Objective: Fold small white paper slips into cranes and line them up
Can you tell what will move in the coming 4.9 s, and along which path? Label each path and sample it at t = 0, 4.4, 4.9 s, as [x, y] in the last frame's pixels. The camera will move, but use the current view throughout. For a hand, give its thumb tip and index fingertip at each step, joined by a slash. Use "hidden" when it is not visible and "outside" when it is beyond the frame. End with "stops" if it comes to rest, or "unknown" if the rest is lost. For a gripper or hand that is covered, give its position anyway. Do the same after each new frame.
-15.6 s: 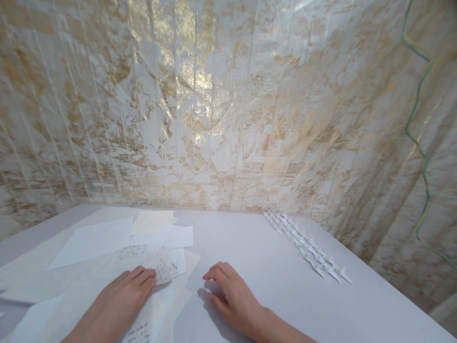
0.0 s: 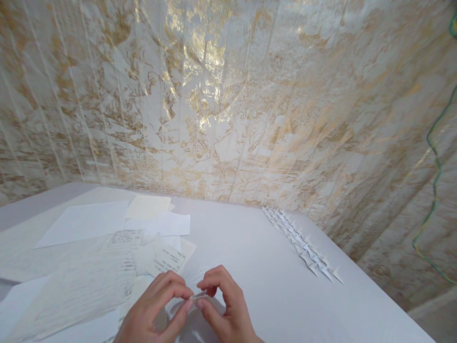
small white paper slip: [198, 297] [191, 313] [196, 296]
right hand: [198, 300]/[198, 293] [191, 303]/[198, 304] [192, 298]/[203, 303]

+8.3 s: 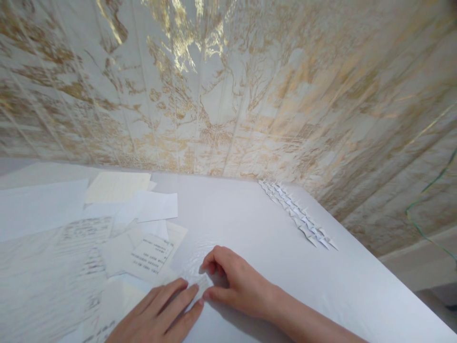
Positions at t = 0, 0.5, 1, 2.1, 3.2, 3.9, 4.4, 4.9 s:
small white paper slip: [200, 286] [201, 279] [200, 290] [195, 299] [194, 296] [193, 295] stops
right hand: [208, 297]/[205, 275] [213, 278]/[200, 266] [212, 313]/[199, 309] [206, 321]/[202, 318] [208, 326]/[196, 317] [203, 328]/[194, 323] [205, 325]/[194, 321] [203, 334]/[197, 327]

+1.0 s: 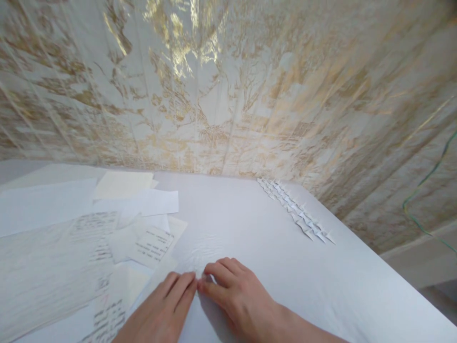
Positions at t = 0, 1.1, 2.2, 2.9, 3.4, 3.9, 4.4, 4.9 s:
small white paper slip: [199, 278] [193, 284] [193, 283] [192, 281] [192, 281] [189, 280] [192, 278] [194, 286]
left hand: [172, 310]/[197, 289] [189, 283]/[193, 295] [192, 278]/[187, 290] [188, 279]/[186, 284] [191, 277]/[189, 282] [184, 276]/[190, 278] [159, 293]/[190, 285] [173, 291]/[192, 287]
right hand: [210, 298]/[197, 294] [204, 304]/[200, 302] [206, 309]/[194, 301] [201, 311]/[193, 306] [202, 308]/[193, 305] [201, 316]/[195, 310] [187, 330]/[192, 311] [196, 321]/[203, 317]

